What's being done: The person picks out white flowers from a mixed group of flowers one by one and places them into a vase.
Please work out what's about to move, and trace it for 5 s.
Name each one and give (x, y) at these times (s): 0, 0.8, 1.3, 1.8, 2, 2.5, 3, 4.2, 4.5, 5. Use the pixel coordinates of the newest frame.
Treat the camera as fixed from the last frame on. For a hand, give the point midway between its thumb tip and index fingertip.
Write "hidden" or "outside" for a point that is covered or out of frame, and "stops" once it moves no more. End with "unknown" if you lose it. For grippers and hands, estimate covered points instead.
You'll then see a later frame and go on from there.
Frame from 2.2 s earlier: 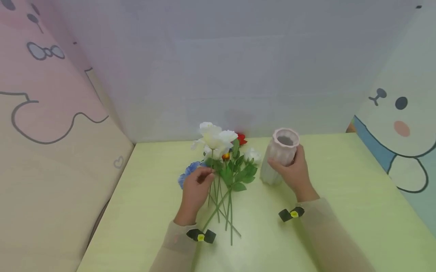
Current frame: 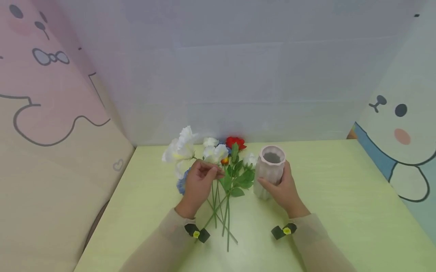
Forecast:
white iris flower: (181, 152) (180, 113) (181, 101) (189, 107) (190, 107) (185, 105) (199, 107) (236, 108) (239, 109) (245, 108)
left hand: (215, 168) (214, 137) (218, 124) (224, 129) (225, 129) (223, 126) (235, 129) (258, 139) (259, 138) (260, 135)

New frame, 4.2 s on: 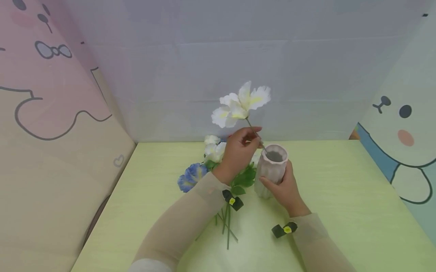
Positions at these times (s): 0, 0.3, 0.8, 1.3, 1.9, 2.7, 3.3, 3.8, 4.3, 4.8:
white iris flower: (240, 106) (243, 107) (248, 106) (263, 109) (283, 126) (291, 142) (286, 147) stops
left hand: (261, 138) (262, 137) (263, 134) (270, 135) (277, 145) (271, 151) (261, 144) (247, 144) (232, 159) (217, 171)
right hand: (268, 166) (268, 166) (269, 166) (268, 166) (269, 166) (269, 167) (264, 177) stops

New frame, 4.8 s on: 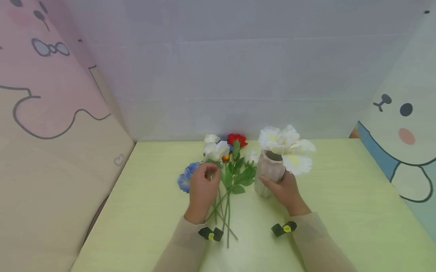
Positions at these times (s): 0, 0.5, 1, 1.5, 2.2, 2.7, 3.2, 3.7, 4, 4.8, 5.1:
white iris flower: (217, 150) (217, 150) (217, 150) (217, 150) (223, 150) (218, 147) (210, 145) (203, 143) (200, 142) (183, 142) (180, 143)
left hand: (217, 170) (214, 171) (217, 177) (219, 184) (218, 184) (218, 183) (214, 176) (212, 172) (210, 169) (206, 166) (206, 166)

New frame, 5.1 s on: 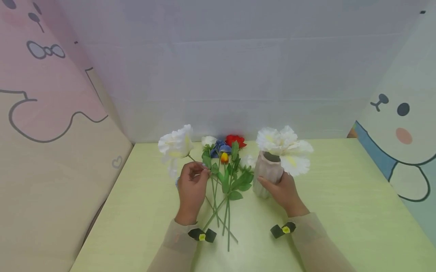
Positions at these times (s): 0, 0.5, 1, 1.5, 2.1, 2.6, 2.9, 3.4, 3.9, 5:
white iris flower: (176, 147) (176, 157) (182, 154) (181, 150) (182, 139) (181, 126) (181, 118) (192, 112) (203, 109) (227, 104)
left hand: (204, 167) (205, 166) (208, 167) (210, 162) (212, 153) (213, 142) (214, 136) (224, 133) (232, 134) (248, 132)

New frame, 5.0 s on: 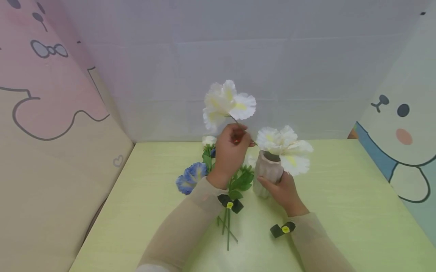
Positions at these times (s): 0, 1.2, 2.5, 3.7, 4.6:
white iris flower: (228, 104) (236, 104) (262, 110) (274, 127) (276, 129)
left hand: (248, 132) (255, 131) (265, 132) (266, 140) (268, 143)
right hand: (263, 179) (262, 174) (265, 169) (264, 174) (264, 171)

